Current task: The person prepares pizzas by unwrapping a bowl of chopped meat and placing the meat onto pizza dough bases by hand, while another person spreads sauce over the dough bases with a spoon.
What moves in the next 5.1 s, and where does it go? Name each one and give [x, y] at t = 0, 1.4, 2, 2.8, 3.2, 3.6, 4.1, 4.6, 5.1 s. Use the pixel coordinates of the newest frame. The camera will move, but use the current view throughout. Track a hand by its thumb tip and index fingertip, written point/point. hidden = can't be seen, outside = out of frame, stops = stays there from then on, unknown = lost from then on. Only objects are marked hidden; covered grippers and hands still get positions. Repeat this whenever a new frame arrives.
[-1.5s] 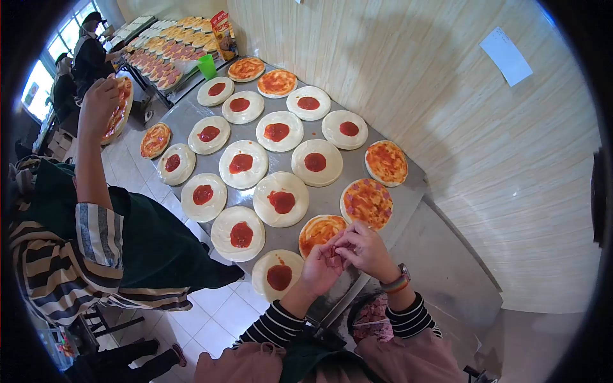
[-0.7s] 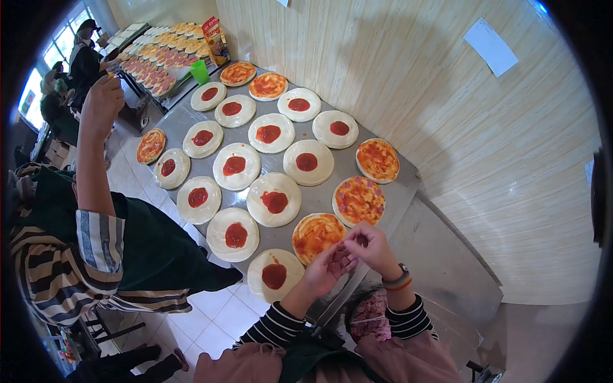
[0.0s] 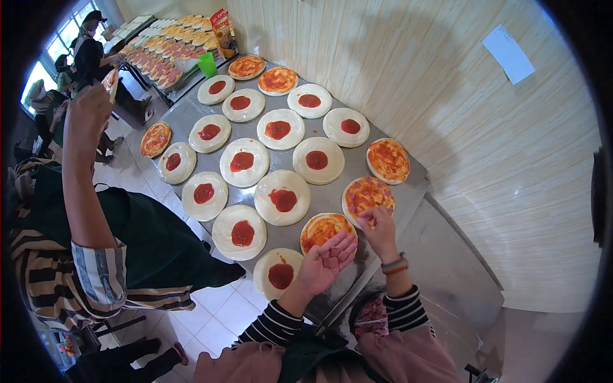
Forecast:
handful of chopped pink meat: [338, 253] [346, 249] [354, 251] [353, 245] [342, 245] [346, 243] [344, 246] [334, 245] [341, 243]
left hand: [329, 245]/[347, 233] [343, 246]/[342, 241] [356, 245]/[354, 240] [353, 239]/[352, 235] [333, 235]/[345, 224] [341, 232]/[349, 221] [340, 236]/[348, 225] [330, 236]/[335, 225] [338, 231]/[344, 219]
right hand: [359, 224]/[365, 219] [375, 222]/[379, 220] [382, 230]/[383, 228] [366, 231]/[368, 230] [365, 205]/[369, 203] [352, 238]/[355, 231] [353, 239]/[355, 234] [364, 194]/[366, 193] [352, 235]/[354, 228]

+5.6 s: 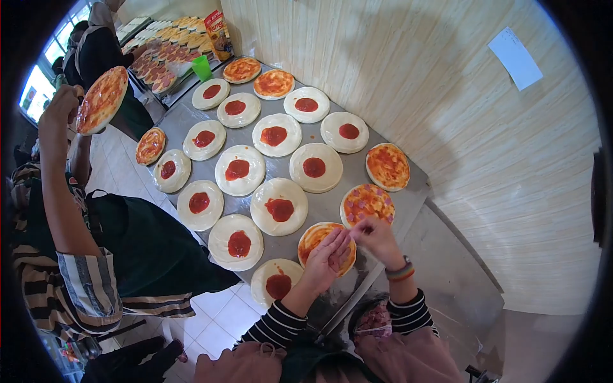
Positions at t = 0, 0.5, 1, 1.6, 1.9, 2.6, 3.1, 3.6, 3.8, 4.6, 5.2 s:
handful of chopped pink meat: [338, 251] [336, 245] [353, 250] [354, 256] [353, 255] [347, 256] [360, 256] [356, 257] [350, 261] [345, 261] [336, 262]
left hand: [334, 241]/[340, 229] [319, 230]/[342, 221] [337, 238]/[355, 230] [352, 251]/[358, 249] [349, 250]/[355, 248] [344, 249]/[349, 247] [355, 251]/[360, 249] [349, 252]/[356, 250] [347, 252]/[354, 250] [344, 250]/[350, 248] [330, 256]/[340, 244]
right hand: [356, 231]/[358, 229] [374, 199]/[377, 197] [362, 255]/[362, 248] [366, 256]/[369, 249] [364, 254]/[365, 248] [387, 206]/[390, 203] [369, 252]/[369, 246] [371, 251]/[375, 248] [385, 223]/[387, 223] [372, 226]/[374, 225] [378, 211]/[379, 209]

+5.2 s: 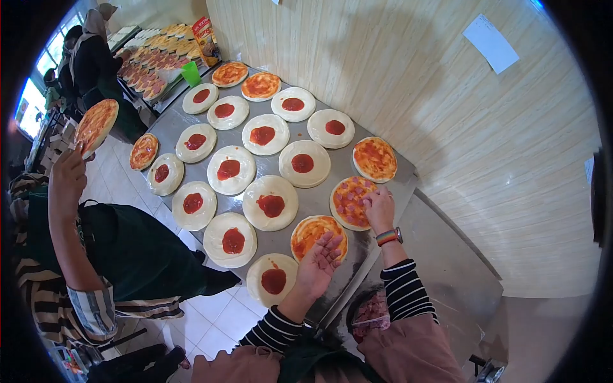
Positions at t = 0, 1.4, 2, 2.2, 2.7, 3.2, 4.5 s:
handful of chopped pink meat: [328, 252] [324, 307] [318, 308] [325, 293] [329, 317] [354, 335] [384, 344]
left hand: [321, 246]/[331, 234] [325, 301]/[328, 297] [323, 303]/[323, 299] [328, 289]/[327, 285] [329, 316]/[335, 305] [356, 340]/[359, 335] [391, 330]/[398, 334]
right hand: [366, 202]/[367, 200] [346, 276]/[344, 273] [344, 253]/[347, 250] [333, 285]/[334, 281] [346, 231]/[348, 230] [379, 340]/[388, 338] [393, 347]/[398, 344]

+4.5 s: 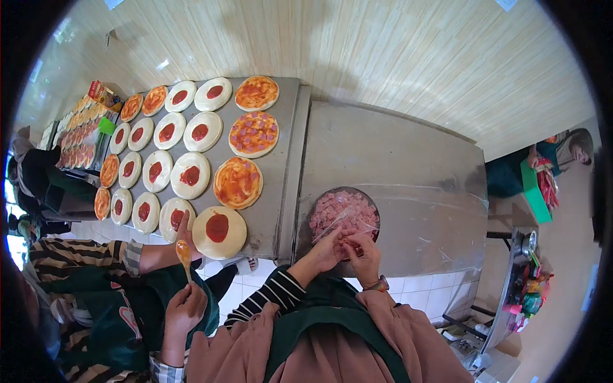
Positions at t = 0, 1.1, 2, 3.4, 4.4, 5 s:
handful of chopped pink meat: [343, 246] [225, 250] [217, 214] [218, 230] [211, 227] [210, 223]
left hand: [340, 228]/[354, 230] [222, 244]/[228, 235] [216, 213]/[220, 205] [218, 224]/[222, 220] [212, 223]/[214, 219] [205, 222]/[213, 213]
right hand: [351, 244]/[353, 239] [237, 159]/[239, 157] [224, 218]/[226, 210] [232, 208]/[236, 205] [221, 206]/[224, 203] [211, 218]/[211, 212]

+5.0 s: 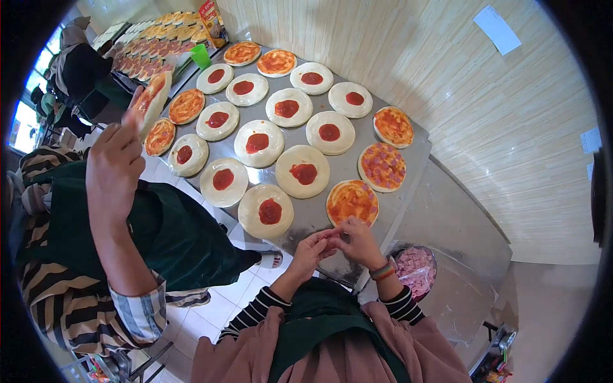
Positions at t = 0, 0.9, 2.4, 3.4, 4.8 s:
handful of chopped pink meat: [329, 241] [319, 240] [324, 235] [330, 230] [330, 228]
left hand: [326, 240]/[333, 232] [322, 237]/[321, 232] [319, 228]/[324, 222] [327, 228]/[327, 225] [330, 225]/[330, 220]
right hand: [336, 239]/[339, 233] [338, 211]/[341, 208] [339, 199]/[341, 198] [338, 227]/[337, 225] [339, 224]/[340, 221]

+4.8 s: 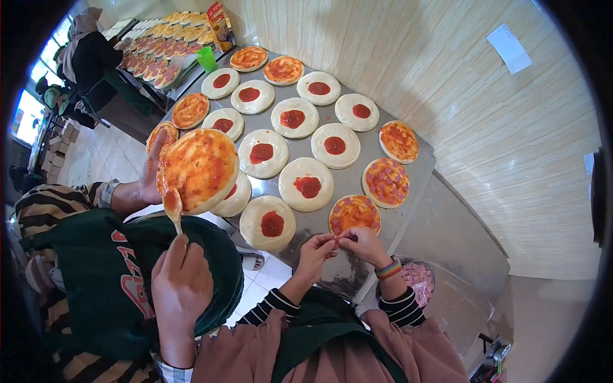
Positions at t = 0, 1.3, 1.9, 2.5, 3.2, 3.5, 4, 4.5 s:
handful of chopped pink meat: [331, 244] [335, 251] [347, 266] [354, 279] [336, 270] stops
left hand: [332, 242]/[332, 236] [340, 246]/[339, 241] [352, 262]/[351, 256] [355, 278]/[357, 267] [339, 269]/[338, 260] [339, 268]/[338, 261] [338, 266]/[335, 260] [333, 266]/[330, 260]
right hand: [341, 241]/[342, 238] [360, 210]/[361, 209] [366, 235]/[365, 234] [376, 232]/[378, 232] [363, 250]/[361, 248] [362, 250]/[358, 246] [356, 250]/[350, 242] [347, 239]/[342, 231]

